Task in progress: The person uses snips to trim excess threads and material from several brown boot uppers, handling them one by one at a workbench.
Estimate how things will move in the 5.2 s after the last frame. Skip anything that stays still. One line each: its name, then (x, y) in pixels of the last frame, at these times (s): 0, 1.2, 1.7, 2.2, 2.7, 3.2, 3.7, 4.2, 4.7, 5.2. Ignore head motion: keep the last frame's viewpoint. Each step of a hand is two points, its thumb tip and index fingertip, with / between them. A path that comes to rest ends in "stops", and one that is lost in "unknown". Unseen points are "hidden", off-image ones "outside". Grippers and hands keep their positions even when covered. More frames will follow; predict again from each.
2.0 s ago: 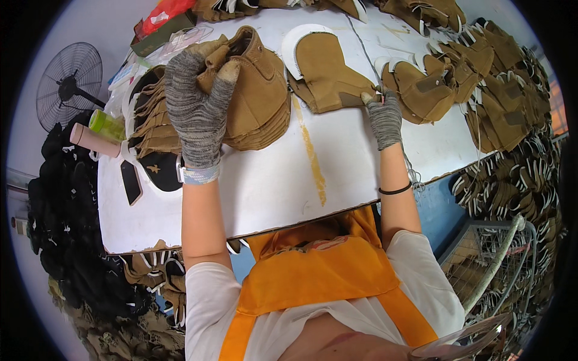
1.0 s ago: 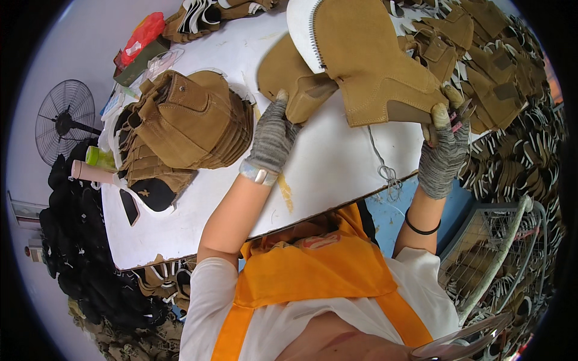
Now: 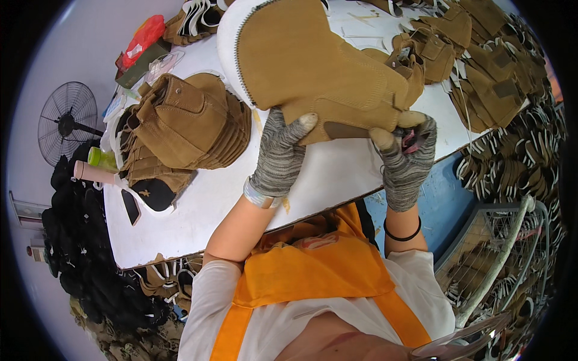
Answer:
brown boot upper with white toe edge: (316, 77) (319, 102) (308, 98) (302, 92) (324, 102) (328, 97) (325, 99) (302, 118) (305, 115) (298, 120)
pink-handled thread snips: (411, 140) (439, 124) (395, 133) (404, 130) (389, 116) (403, 115) (375, 143) (382, 143) (390, 142) (373, 142)
left hand: (310, 114)/(304, 88) (275, 111)/(298, 99) (279, 114)/(294, 94) (260, 105)/(281, 89) (273, 113)/(298, 98) (305, 131)/(300, 91) (346, 170)/(310, 99) (257, 109)/(293, 97) (247, 113)/(284, 96) (245, 117)/(286, 96)
right hand: (373, 133)/(399, 111) (421, 112)/(412, 96) (378, 121)/(389, 96) (385, 120)/(388, 98) (369, 125)/(383, 80) (385, 107)/(385, 83) (392, 106)/(380, 90) (338, 227)/(350, 169) (364, 148)/(365, 107) (343, 146)/(353, 97)

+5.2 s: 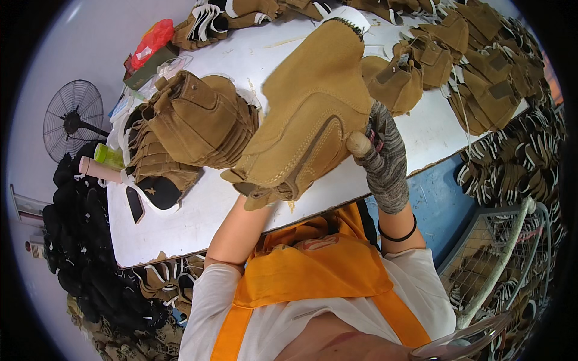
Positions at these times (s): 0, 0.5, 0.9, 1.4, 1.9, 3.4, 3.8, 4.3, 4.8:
brown boot upper with white toe edge: (307, 117) (306, 117) (319, 105) (288, 85) (293, 94) (275, 85) (271, 90) (272, 95) (284, 87)
pink-handled thread snips: (376, 137) (372, 117) (386, 110) (390, 123) (360, 138) (318, 144) (319, 144) (316, 142) (323, 145)
left hand: (258, 113)/(295, 96) (294, 113)/(320, 97) (276, 111)/(308, 95) (283, 122)/(300, 95) (317, 147)/(296, 117) (252, 133)/(275, 93) (251, 139)/(283, 107) (232, 151)/(296, 120) (235, 135)/(284, 95)
right hand: (349, 140)/(358, 97) (348, 113)/(348, 95) (369, 100)/(369, 94) (353, 105)/(364, 105) (325, 137)/(337, 120) (318, 153)/(316, 144) (318, 156)/(318, 147) (305, 155)/(313, 144) (318, 155)/(317, 137)

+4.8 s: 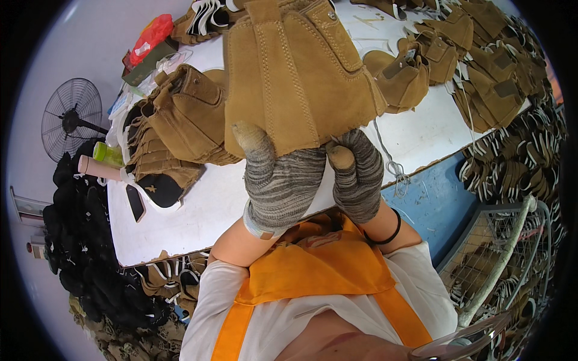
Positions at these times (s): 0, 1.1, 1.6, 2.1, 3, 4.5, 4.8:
brown boot upper with white toe edge: (294, 81) (315, 117) (286, 106) (168, 76) (200, 105) (187, 104) (187, 104)
brown boot upper with white toe edge: hidden hidden hidden (282, 115) (282, 115) (322, 117) (312, 135)
pink-handled thread snips: (332, 142) hidden hidden hidden hidden hidden (389, 111)
left hand: (242, 132)/(292, 89) (241, 165)/(279, 120) (234, 148)/(248, 109) (118, 124)/(128, 104) (181, 79)/(173, 58) (312, 126)/(321, 117) (282, 127)/(305, 117)
right hand: (328, 152)/(326, 133) (375, 92)/(338, 89) (343, 87)/(319, 72) (203, 39)/(206, 48) (180, 67)/(187, 50) (369, 113)/(363, 115) (371, 107)/(361, 111)

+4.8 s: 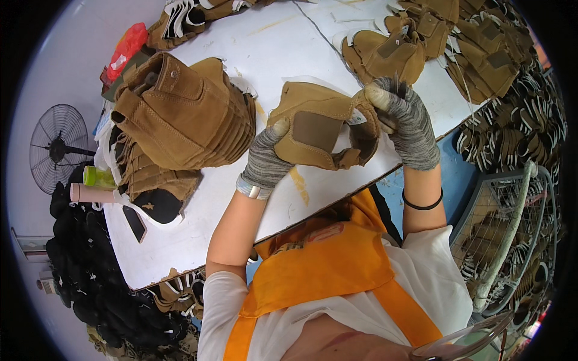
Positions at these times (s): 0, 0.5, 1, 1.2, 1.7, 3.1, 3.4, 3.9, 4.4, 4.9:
brown boot upper with white toe edge: (316, 125) (315, 119) (297, 101) (296, 100) (300, 101) (310, 105) (304, 107) (310, 106) (314, 98) (313, 106)
pink-handled thread snips: (397, 90) hidden hidden hidden (398, 143) hidden hidden hidden hidden hidden
left hand: (282, 119)/(304, 106) (274, 123)/(296, 105) (292, 127)/(294, 102) (294, 133)/(295, 104) (290, 130)/(297, 103) (290, 133)/(303, 106) (276, 126)/(294, 102) (299, 136)/(303, 105) (326, 152)/(322, 131) (296, 132)/(303, 106)
right hand: (378, 88)/(366, 93) (372, 91)/(365, 91) (389, 117)/(374, 123) (374, 125)/(367, 130) (374, 134)/(374, 126) (380, 135)/(372, 153) (372, 147)/(361, 165) (376, 127)/(383, 123) (380, 129)/(383, 122) (390, 131)/(385, 131)

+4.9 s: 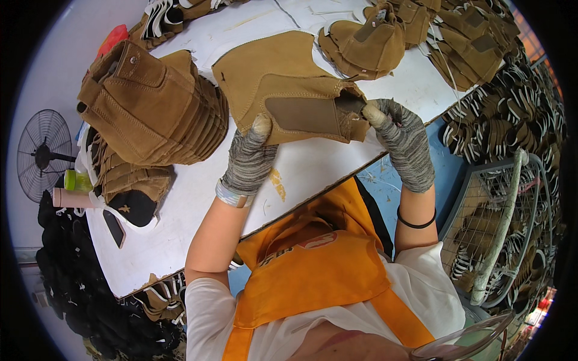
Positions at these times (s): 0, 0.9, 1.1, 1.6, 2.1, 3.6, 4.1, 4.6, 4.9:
brown boot upper with white toe edge: (282, 90) (285, 92) (288, 94) (286, 93) (282, 94) (277, 88) (283, 91) (304, 96) (291, 102)
pink-handled thread snips: hidden hidden hidden (384, 133) hidden hidden (345, 150) hidden hidden
left hand: (262, 118)/(272, 93) (279, 124)/(279, 97) (280, 122)/(280, 95) (271, 120)/(277, 98) (261, 113)/(276, 92) (281, 126)/(285, 104) (315, 149)/(310, 119) (248, 105)/(276, 88) (233, 100)/(269, 85)
right hand: (368, 112)/(363, 115) (359, 113)/(365, 118) (360, 118)/(364, 119) (381, 109)/(374, 100) (338, 158)/(357, 101) (333, 135)/(345, 95) (340, 107)/(337, 94) (349, 147)/(358, 113) (320, 156)/(328, 114)

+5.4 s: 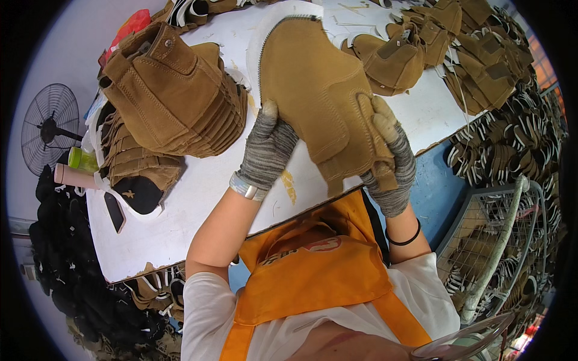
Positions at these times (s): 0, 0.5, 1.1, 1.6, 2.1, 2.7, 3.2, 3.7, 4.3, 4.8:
brown boot upper with white toe edge: (323, 101) (360, 99) (351, 84) (343, 80) (359, 77) (309, 100) (312, 104) (320, 99) (335, 108) (245, 86)
pink-handled thread snips: hidden (401, 153) (394, 145) (390, 136) (401, 132) hidden hidden (396, 99) hidden hidden
left hand: (269, 102)/(292, 89) (297, 114)/(307, 118) (316, 123)/(327, 105) (308, 124)/(311, 119) (284, 103)/(296, 106) (316, 112)/(320, 93) (250, 99)/(278, 86) (268, 91)/(288, 88) (273, 88)/(268, 71) (133, 93)/(124, 24)
right hand: (349, 156)/(373, 118) (420, 120)/(409, 112) (420, 107)/(411, 99) (417, 94)/(401, 89) (423, 93)/(411, 93) (373, 145)/(370, 96) (377, 92)/(369, 104) (383, 87)/(364, 96) (373, 114)/(365, 96) (329, 51)/(313, 27)

